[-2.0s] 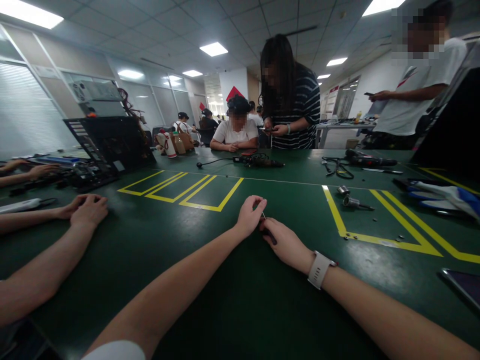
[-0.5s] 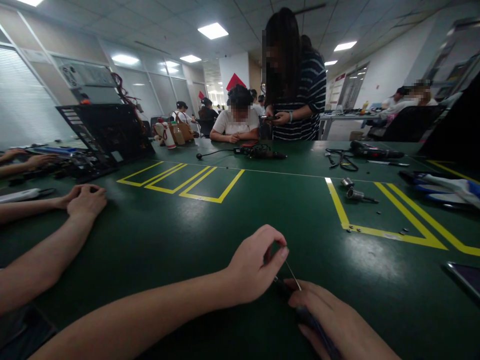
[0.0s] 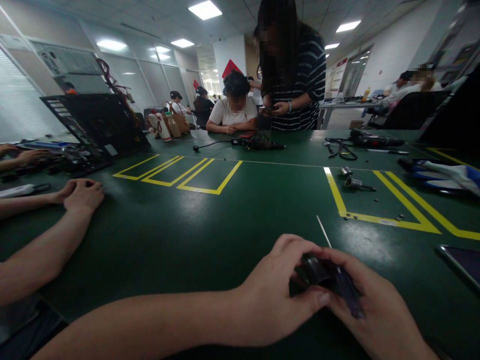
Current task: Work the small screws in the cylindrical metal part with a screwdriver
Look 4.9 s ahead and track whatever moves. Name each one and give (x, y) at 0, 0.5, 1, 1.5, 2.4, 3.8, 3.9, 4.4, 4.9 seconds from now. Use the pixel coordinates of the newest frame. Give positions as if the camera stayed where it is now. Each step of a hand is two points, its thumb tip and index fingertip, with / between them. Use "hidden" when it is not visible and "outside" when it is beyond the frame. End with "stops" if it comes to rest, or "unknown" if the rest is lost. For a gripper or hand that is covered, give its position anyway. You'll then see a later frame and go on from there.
purple-handled screwdriver: (341, 275) (328, 257) (359, 251) (354, 264) (363, 299) (356, 266) (356, 269) (358, 300) (364, 316)
cylindrical metal part with black body: (313, 271) (306, 246) (284, 219) (284, 221) (296, 241) (284, 232) (285, 233) (285, 233) (296, 249)
left hand: (327, 302)/(327, 257) (312, 258)/(315, 232) (284, 222)/(283, 207) (280, 220)/(283, 208) (301, 250)/(297, 225) (290, 240)/(288, 222) (291, 240)/(288, 222) (289, 240)/(287, 222) (303, 255)/(303, 234)
right hand: (323, 285)/(313, 258) (311, 275)/(306, 227) (344, 252)/(332, 261) (332, 266)/(326, 275) (336, 290)/(322, 268) (331, 268)/(340, 276) (330, 268)/(338, 278) (336, 290)/(335, 302) (338, 293)/(333, 307)

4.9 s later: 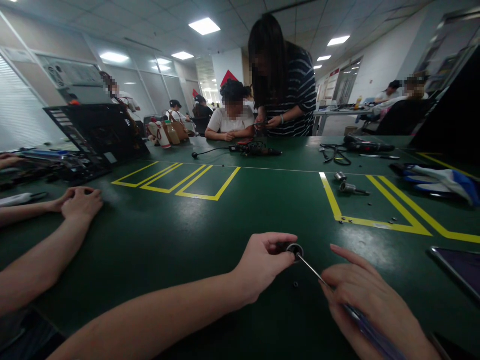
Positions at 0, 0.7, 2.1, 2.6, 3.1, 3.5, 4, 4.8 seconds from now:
purple-handled screwdriver: (357, 316) (347, 316) (345, 271) (349, 286) (368, 302) (364, 307) (364, 306) (359, 308)
cylindrical metal part with black body: (293, 253) (294, 259) (288, 242) (289, 242) (296, 256) (295, 260) stops
left hand: (300, 259)/(300, 238) (298, 258)/(301, 244) (294, 253)/(286, 230) (290, 246)/(291, 231) (300, 260)/(304, 244) (298, 256)/(304, 247) (297, 262)/(306, 245) (295, 257)/(307, 249)
right hand: (333, 295)/(328, 308) (329, 306)/(318, 299) (319, 273)/(325, 281) (322, 281)/(325, 290) (326, 281)/(331, 291) (325, 284)/(327, 294) (324, 284)/(326, 292) (326, 288)/(320, 291)

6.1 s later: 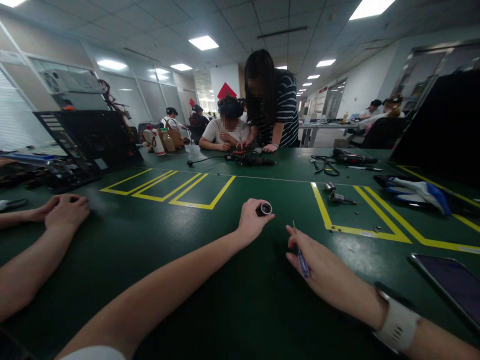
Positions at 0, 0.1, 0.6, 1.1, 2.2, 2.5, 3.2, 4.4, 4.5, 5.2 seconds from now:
purple-handled screwdriver: (301, 258) (297, 251) (320, 236) (303, 241) (306, 240) (307, 238) (303, 236) (298, 232) stops
cylindrical metal part with black body: (264, 209) (264, 208) (266, 216) (269, 221) stops
left hand: (272, 217)/(268, 207) (273, 215)/(267, 206) (281, 224)/(274, 219) (281, 224)/(274, 224) stops
right hand: (292, 259)/(287, 253) (287, 251)/(282, 244) (298, 226)/(291, 232) (289, 236)/(288, 236) (288, 235)/(288, 236) (292, 232)/(291, 234) (295, 228)/(291, 233) stops

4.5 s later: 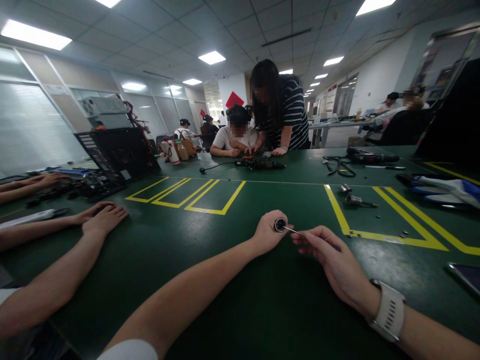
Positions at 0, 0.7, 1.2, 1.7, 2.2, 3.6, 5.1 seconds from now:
purple-handled screwdriver: (307, 236) (308, 237) (304, 236) (305, 236) (305, 235) (303, 233) (324, 243)
left hand: (293, 226)/(286, 228) (293, 226)/(285, 228) (293, 228)/(285, 229) (292, 228)/(286, 230) (296, 230)/(287, 228) (289, 232)/(287, 229) (293, 237)/(293, 233)

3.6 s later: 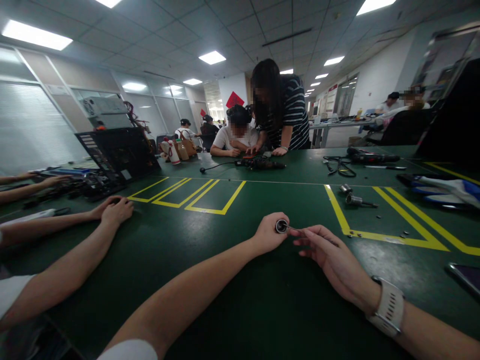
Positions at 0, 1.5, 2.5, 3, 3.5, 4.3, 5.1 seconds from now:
purple-handled screwdriver: (304, 233) (324, 243) (321, 242) (322, 243) (306, 236) (325, 245) (324, 244)

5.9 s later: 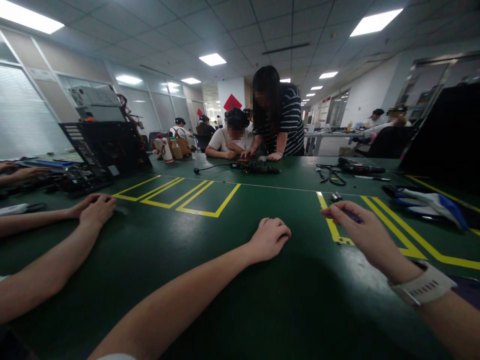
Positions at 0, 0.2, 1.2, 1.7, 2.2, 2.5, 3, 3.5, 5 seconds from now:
purple-handled screwdriver: (347, 213) (357, 215) (242, 296) (249, 293) (255, 290) (259, 288) (316, 282) (346, 249) (333, 281)
cylindrical metal part with shaft: (335, 197) (335, 197) (335, 197) (335, 197) (330, 188) (262, 191) (265, 219) (278, 242) (280, 245)
left hand: (287, 238)/(291, 238) (287, 237)/(290, 235) (375, 255)/(372, 251) (363, 212)/(355, 203) (331, 194)/(328, 184) (263, 191)/(260, 188) (266, 220)/(265, 212) (278, 247)/(282, 232) (281, 252)/(285, 236)
right hand: (328, 210)/(325, 214) (345, 213)/(345, 212) (230, 292)/(225, 278) unknown

